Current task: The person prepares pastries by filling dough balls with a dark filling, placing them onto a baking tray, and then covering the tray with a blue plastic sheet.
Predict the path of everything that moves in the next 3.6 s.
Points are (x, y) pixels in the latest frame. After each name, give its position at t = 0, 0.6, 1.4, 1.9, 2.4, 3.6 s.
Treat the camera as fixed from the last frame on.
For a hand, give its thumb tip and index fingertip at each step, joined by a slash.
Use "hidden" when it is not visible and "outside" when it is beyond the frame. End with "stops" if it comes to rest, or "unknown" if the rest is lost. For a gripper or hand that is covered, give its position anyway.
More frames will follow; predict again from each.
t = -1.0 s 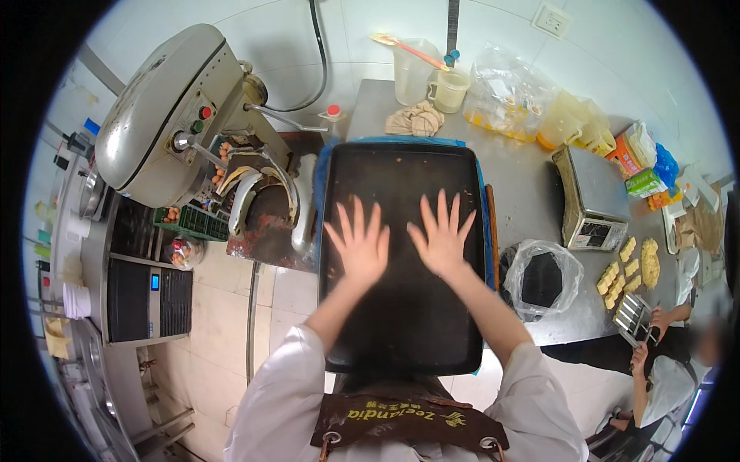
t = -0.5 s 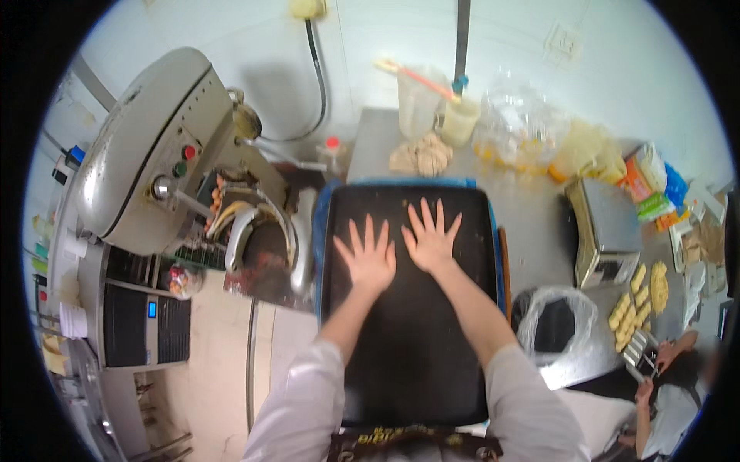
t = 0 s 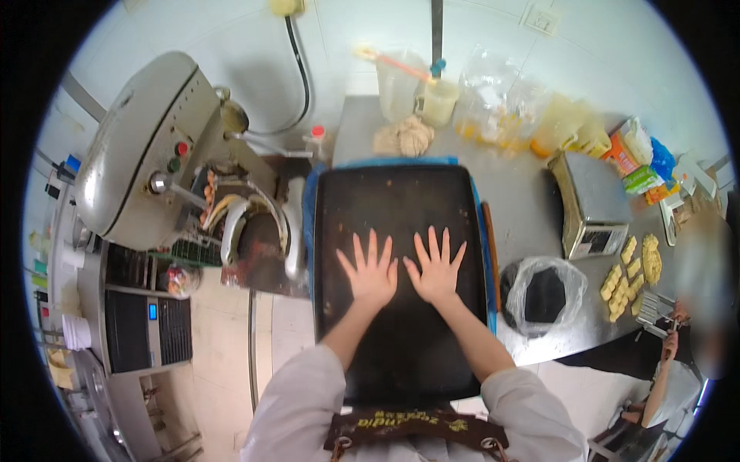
empty black baking tray: (399, 277) (399, 277) (401, 286) (413, 306) (407, 294) (402, 314)
blue plastic sheet: (483, 248) (483, 248) (483, 248) (483, 248) (483, 248) (400, 283)
left hand: (394, 259)/(387, 234) (385, 302)/(376, 278) (324, 374)/(316, 379) (238, 350)/(243, 370) (205, 354)/(259, 329) (235, 371)/(275, 347)
right hand: (408, 256)/(420, 229) (393, 303)/(402, 274) (480, 362)/(492, 368) (574, 314)/(563, 330) (609, 297)/(589, 318) (450, 362)/(467, 351)

